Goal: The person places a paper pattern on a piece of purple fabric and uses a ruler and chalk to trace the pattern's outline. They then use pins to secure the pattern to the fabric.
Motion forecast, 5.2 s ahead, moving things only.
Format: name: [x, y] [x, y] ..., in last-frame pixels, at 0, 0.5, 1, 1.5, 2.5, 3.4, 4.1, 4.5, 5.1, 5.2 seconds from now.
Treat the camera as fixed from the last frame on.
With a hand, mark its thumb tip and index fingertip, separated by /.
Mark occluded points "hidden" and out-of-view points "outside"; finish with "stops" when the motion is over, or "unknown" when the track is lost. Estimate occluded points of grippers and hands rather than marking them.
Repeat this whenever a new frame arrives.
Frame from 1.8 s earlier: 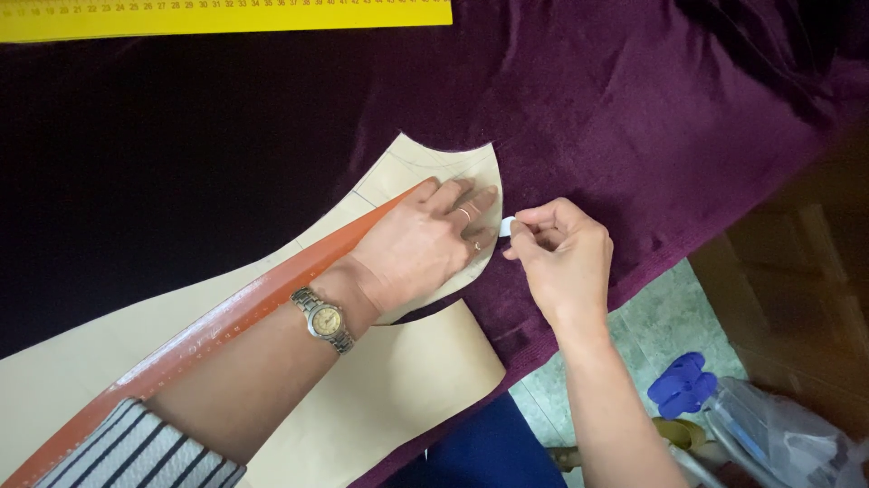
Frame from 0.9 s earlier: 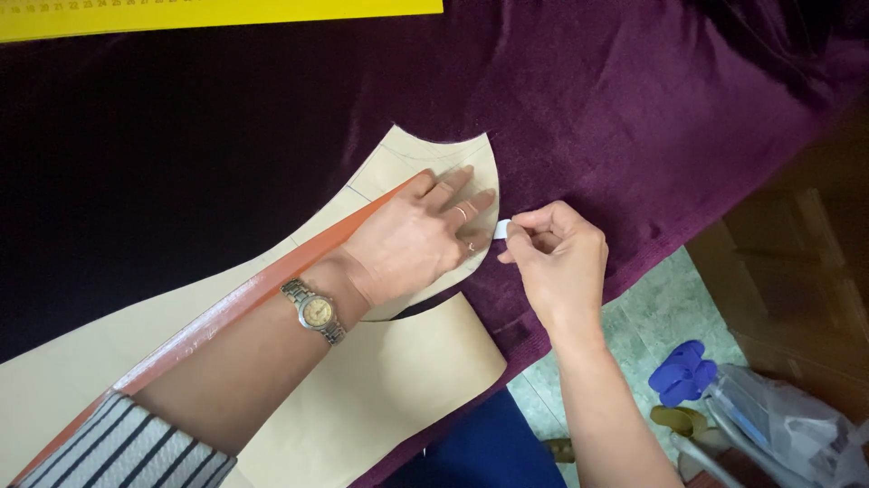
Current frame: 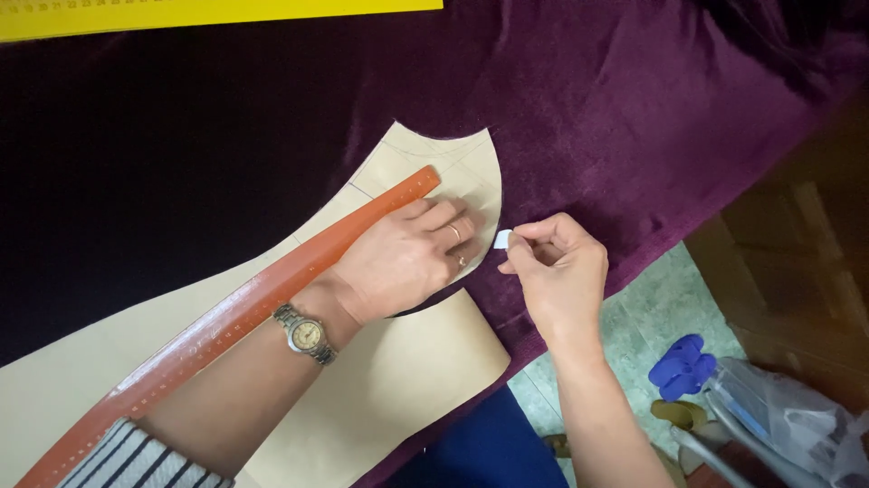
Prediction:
white tailor's chalk: [502, 240] [501, 238] [503, 254] [497, 248] [493, 257] [516, 269] [529, 255] [528, 253] [516, 258] [508, 258]
left hand: [468, 254]/[459, 252] [471, 258]/[471, 249] [462, 254]/[450, 254] [458, 264]/[468, 254] [459, 269]/[469, 260] [434, 259]/[418, 267] [461, 328]/[465, 322] [471, 333]/[480, 326] [464, 319]/[479, 306] [463, 291]/[468, 281]
right hand: [518, 244]/[515, 236] [515, 242]/[510, 234] [516, 257]/[511, 248] [509, 251]/[506, 244] [509, 262]/[502, 252] [531, 282]/[514, 260] [530, 258]/[524, 248] [527, 259]/[525, 251] [518, 262]/[514, 254] [513, 263]/[507, 256]

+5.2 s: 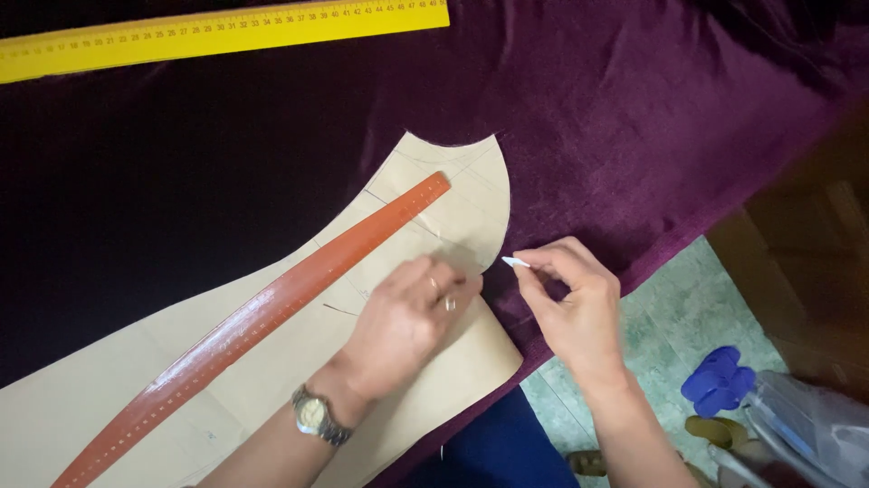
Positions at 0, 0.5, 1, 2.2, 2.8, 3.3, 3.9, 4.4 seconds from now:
white tailor's chalk: [515, 262] [504, 262] [499, 263] [433, 253] [414, 274] [444, 315] [347, 378] [377, 309]
beige paper pattern: [299, 355] [299, 355] [299, 355] [299, 355] [299, 355] [299, 355] [316, 385] [268, 421]
left hand: [471, 293]/[475, 284] [475, 256]/[476, 247] [479, 261]/[476, 243] [331, 378]/[333, 369] [346, 448]/[309, 446] [498, 402]/[378, 402] [421, 463]/[378, 449] outside
right hand: [520, 267]/[513, 259] [513, 264]/[502, 258] [511, 264]/[500, 262] [443, 262]/[445, 260] [420, 273]/[428, 271] [447, 312]/[457, 312] [354, 380]/[360, 371] [385, 312]/[382, 300]

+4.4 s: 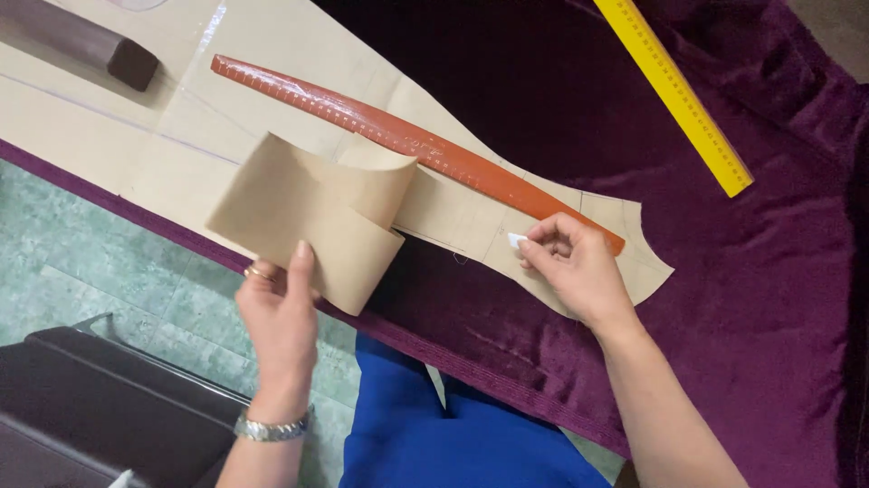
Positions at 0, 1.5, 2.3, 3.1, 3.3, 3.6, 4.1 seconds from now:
white tailor's chalk: [517, 241] [401, 266] [537, 242] [564, 252] [594, 260] [604, 289] [523, 285]
beige paper pattern: [326, 203] [336, 207] [338, 195] [327, 179] stops
left hand: [306, 247]/[312, 263] [298, 228]/[296, 237] [464, 237]/[480, 235] [495, 249]/[505, 255] [502, 251]/[511, 259] [512, 257]/[519, 266] [517, 262]/[520, 263]
right hand: [521, 249]/[524, 242] [407, 268]/[407, 262] [540, 249]/[541, 239] [565, 262]/[565, 244] [596, 270]/[599, 255] [601, 297]/[612, 288] [520, 296]/[528, 294]

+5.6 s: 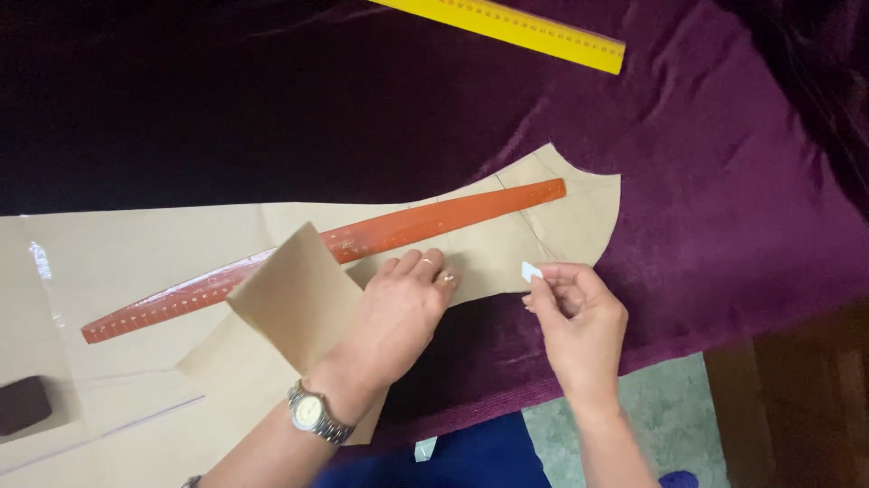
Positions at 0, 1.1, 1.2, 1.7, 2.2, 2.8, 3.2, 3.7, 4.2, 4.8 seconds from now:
white tailor's chalk: [531, 272] [510, 294] [510, 294] [519, 320] [477, 306] [468, 307] [467, 308] [495, 321] [543, 296] [488, 301]
left hand: [441, 292]/[447, 286] [492, 289]/[490, 280] [492, 290]/[493, 281] [485, 277]/[498, 278] [450, 287]/[455, 287] [453, 296]/[454, 284] [454, 295]/[456, 286] [458, 284]/[451, 287] [426, 285]/[429, 278] [439, 290]/[440, 287]
right hand: [534, 284]/[537, 271] [521, 304]/[521, 296] [522, 304]/[520, 297] [530, 333]/[524, 326] [486, 315]/[486, 308] [480, 316]/[477, 312] [473, 321]/[476, 322] [500, 326]/[493, 313] [545, 298]/[541, 300] [494, 301]/[488, 303]

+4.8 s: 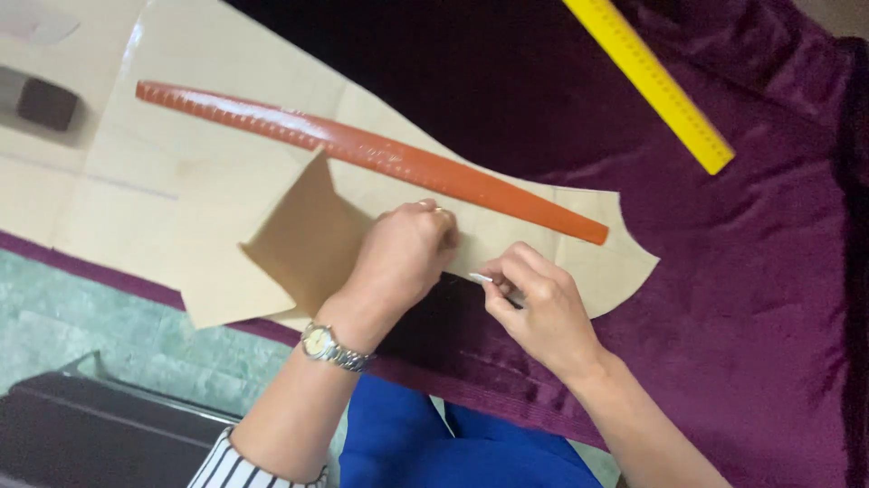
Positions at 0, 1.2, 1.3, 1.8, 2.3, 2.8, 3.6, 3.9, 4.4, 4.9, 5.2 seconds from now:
white tailor's chalk: [481, 278] [489, 285] [486, 284] [475, 281] [498, 288] [494, 289] [511, 295] [509, 294] [533, 303] [521, 302] [524, 305]
left hand: [442, 249]/[445, 247] [452, 268]/[453, 258] [453, 269]/[453, 258] [459, 271]/[452, 256] [476, 273]/[476, 266] [484, 277]/[479, 269] [491, 280]/[493, 279] [492, 282]/[492, 280] [493, 280]/[495, 279] [506, 286]/[505, 283] [504, 287]/[506, 283]
right hand: [485, 282]/[480, 279] [492, 287]/[485, 286] [490, 286]/[482, 284] [483, 285]/[476, 285] [501, 292]/[499, 288] [497, 291]/[499, 293] [519, 302]/[511, 296] [518, 301]/[511, 297] [541, 308]/[533, 303] [528, 307]/[524, 305] [532, 312]/[531, 314]

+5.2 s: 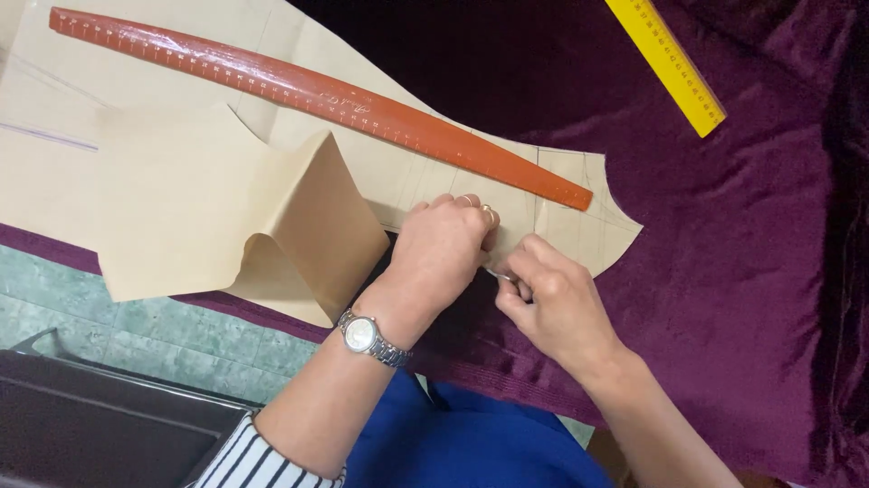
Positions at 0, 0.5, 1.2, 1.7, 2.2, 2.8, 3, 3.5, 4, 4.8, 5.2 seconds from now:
white tailor's chalk: [497, 274] [513, 279] [548, 295] [533, 290] [534, 291] [543, 293] [542, 292] [593, 289] [604, 258] [447, 198] [429, 191]
left hand: [477, 256]/[479, 252] [498, 264]/[498, 260] [494, 264]/[498, 256] [516, 276]/[518, 266] [515, 276]/[517, 268] [524, 279]/[524, 272] [526, 279]/[525, 271] [521, 284]/[523, 275] [522, 287]/[519, 285] [269, 283]/[167, 198] [149, 262]/[143, 247]
right hand: [505, 282]/[504, 283] [517, 285]/[517, 286] [547, 302]/[547, 298] [535, 296]/[532, 294] [540, 298]/[549, 305] [554, 298]/[551, 302] [551, 296]/[550, 303] [599, 298]/[604, 304] [613, 268]/[610, 257] [454, 204]/[453, 202] [434, 198]/[436, 197]

